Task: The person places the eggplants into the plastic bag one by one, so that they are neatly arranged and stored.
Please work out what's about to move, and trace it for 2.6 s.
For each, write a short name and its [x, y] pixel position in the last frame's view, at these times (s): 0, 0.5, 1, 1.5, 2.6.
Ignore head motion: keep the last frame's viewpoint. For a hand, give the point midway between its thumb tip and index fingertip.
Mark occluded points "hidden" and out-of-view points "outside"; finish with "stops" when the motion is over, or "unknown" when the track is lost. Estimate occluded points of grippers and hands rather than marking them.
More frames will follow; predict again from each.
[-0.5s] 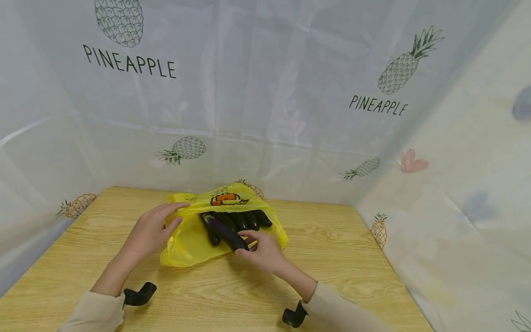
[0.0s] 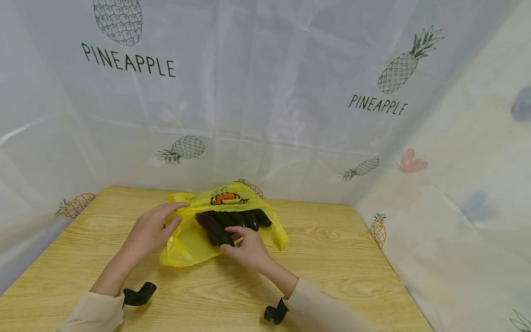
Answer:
dark purple eggplant: [215, 231] [205, 233] [202, 237] [199, 239] [199, 231]
right hand: [221, 242] [209, 243] [205, 248] [204, 254] [198, 243]

